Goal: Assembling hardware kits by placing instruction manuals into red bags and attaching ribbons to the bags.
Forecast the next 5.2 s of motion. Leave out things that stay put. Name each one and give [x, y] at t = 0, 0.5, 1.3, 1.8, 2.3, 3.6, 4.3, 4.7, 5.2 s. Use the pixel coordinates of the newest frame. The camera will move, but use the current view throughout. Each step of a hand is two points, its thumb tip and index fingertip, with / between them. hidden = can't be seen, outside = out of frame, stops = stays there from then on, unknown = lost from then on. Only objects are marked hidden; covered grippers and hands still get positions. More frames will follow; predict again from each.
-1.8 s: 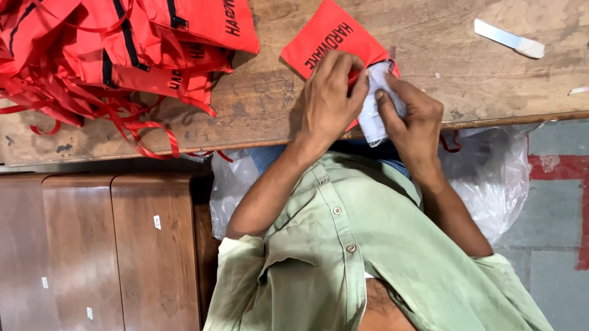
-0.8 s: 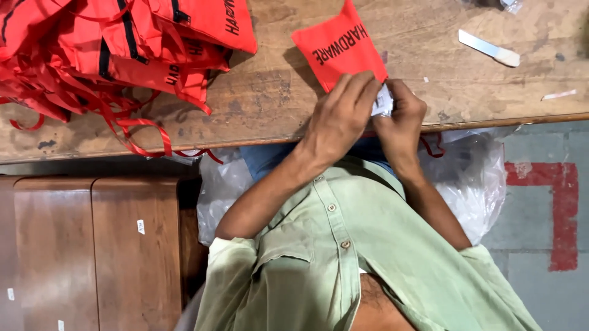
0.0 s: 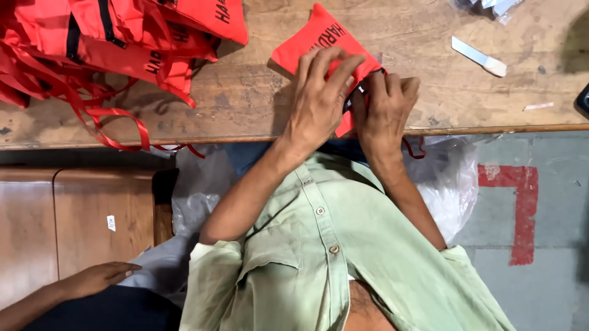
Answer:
red HARDWARE zipper bag: [329, 46] [330, 49] [346, 48] [323, 54] [337, 68] [337, 68] [337, 68] [334, 72] [345, 67]
white manual in plastic sleeve: [357, 92] [347, 72] hidden hidden hidden hidden hidden hidden hidden
red ribbon: hidden hidden hidden hidden [188, 115] [287, 146] [292, 170] [301, 164] [341, 138]
left hand: [349, 79]/[360, 54] [321, 86]/[300, 51] [323, 98]/[313, 63] [304, 111]/[292, 88] [208, 118]/[201, 117] [317, 145]/[326, 145] [324, 188]/[320, 201] [327, 113]/[314, 92] [344, 126]/[350, 108]
right hand: [357, 93]/[368, 85] [348, 98]/[352, 89] [342, 92]/[339, 87] unknown

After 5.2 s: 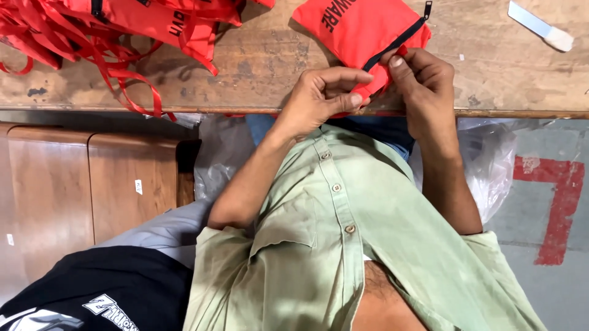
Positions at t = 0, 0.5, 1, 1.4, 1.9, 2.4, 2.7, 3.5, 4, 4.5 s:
red HARDWARE zipper bag: [364, 32] [367, 37] [368, 37] [366, 37] [363, 41] [362, 46] [360, 44] [359, 46] [364, 40] [363, 38]
red ribbon: [354, 110] [350, 112] [350, 114] [346, 115] [327, 156] [332, 153] [333, 151] [337, 137] [342, 148] [342, 142]
left hand: [359, 97]/[367, 78] [355, 92]/[365, 82] [360, 92]/[366, 86] [361, 89]/[365, 85] [354, 86]/[355, 84] [353, 92]/[354, 87] [352, 96]/[356, 91] [358, 97]/[361, 92] [356, 100]/[361, 82] [357, 101]/[357, 81]
right hand: [396, 58]/[386, 65] [401, 60]/[393, 71] [404, 59]/[392, 66] [402, 60]/[392, 68] [372, 120]/[365, 131] [370, 111]/[365, 126] [366, 112]/[362, 126] [369, 115]/[361, 115] [377, 107]/[372, 118] [378, 103]/[372, 111]

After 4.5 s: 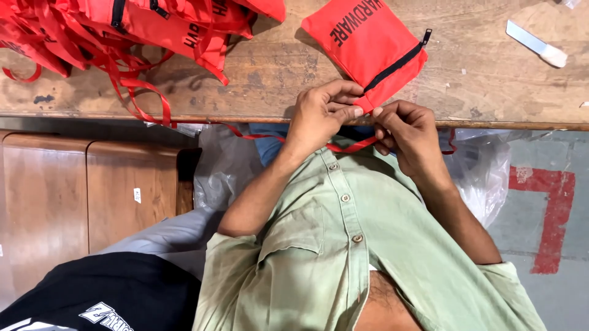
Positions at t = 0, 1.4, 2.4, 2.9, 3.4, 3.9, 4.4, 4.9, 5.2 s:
red ribbon: [344, 149] [348, 153] [350, 158] [354, 135] [353, 134] [352, 138] [284, 132] [275, 150] [269, 144]
left hand: [359, 109]/[359, 90] [362, 110]/[363, 95] [364, 104]/[370, 101] [359, 99]/[364, 97] [354, 105]/[360, 91] [354, 95]/[353, 83] [360, 127]/[345, 95] [352, 124]/[349, 116] [334, 112]/[344, 120]
right hand: [381, 111]/[375, 120] [376, 116]/[368, 121] [378, 114]/[373, 128] [374, 124]/[388, 109] [372, 124]/[374, 115] [359, 124]/[376, 96] [361, 98]/[364, 107] [371, 96]/[372, 86] [376, 81]/[381, 78]

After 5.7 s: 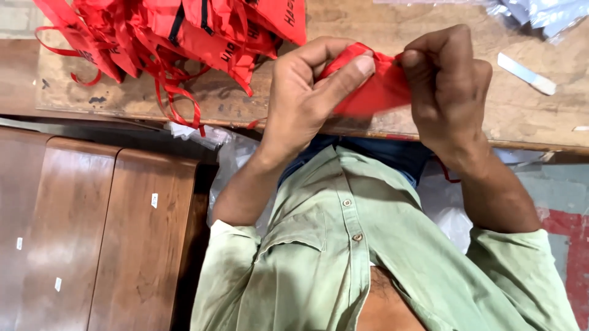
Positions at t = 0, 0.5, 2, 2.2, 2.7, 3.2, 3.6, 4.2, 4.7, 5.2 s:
red HARDWARE zipper bag: [375, 87] [370, 93] [393, 106] [384, 115] [380, 106] [358, 118] [373, 128] [363, 114] [371, 110] [368, 113]
red ribbon: [387, 58] [411, 53] [405, 49] [367, 62] [262, 81] [272, 74] [271, 96] [390, 52] [394, 53] [377, 59]
left hand: [358, 58]/[363, 59] [381, 59]/[375, 50] [393, 50]/[411, 48] [390, 68]/[387, 65] [367, 64]/[369, 45] [357, 74]/[374, 43] [372, 53]/[366, 44] [375, 55]/[387, 59] [365, 70]/[367, 55] [352, 50]/[362, 63]
right hand: [408, 51]/[417, 59] [447, 45]/[447, 50] [410, 37]/[416, 36] [390, 32]/[395, 37] [385, 30]/[389, 36] [395, 35]/[390, 53] [375, 77]/[372, 62] [394, 49]/[404, 47] [438, 27]/[443, 35] [421, 56]/[413, 60]

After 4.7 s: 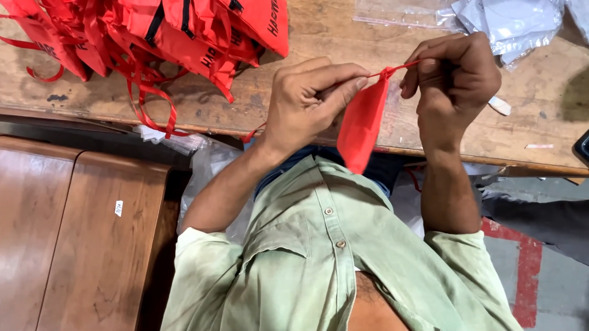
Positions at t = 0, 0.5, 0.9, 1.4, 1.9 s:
red HARDWARE zipper bag: [363, 124] [362, 126] [361, 146] [366, 133] [375, 145]
red ribbon: [387, 72] [372, 75] [403, 91] [383, 90] [280, 125]
left hand: [359, 85]/[362, 71] [349, 65]/[358, 78] [384, 94]/[402, 94] [369, 104]/[381, 85] [366, 118]/[390, 94]
right hand: [426, 52]/[431, 59] [412, 76]/[407, 79] [410, 71]/[407, 67] [387, 82]/[388, 79] [391, 95]/[382, 98]

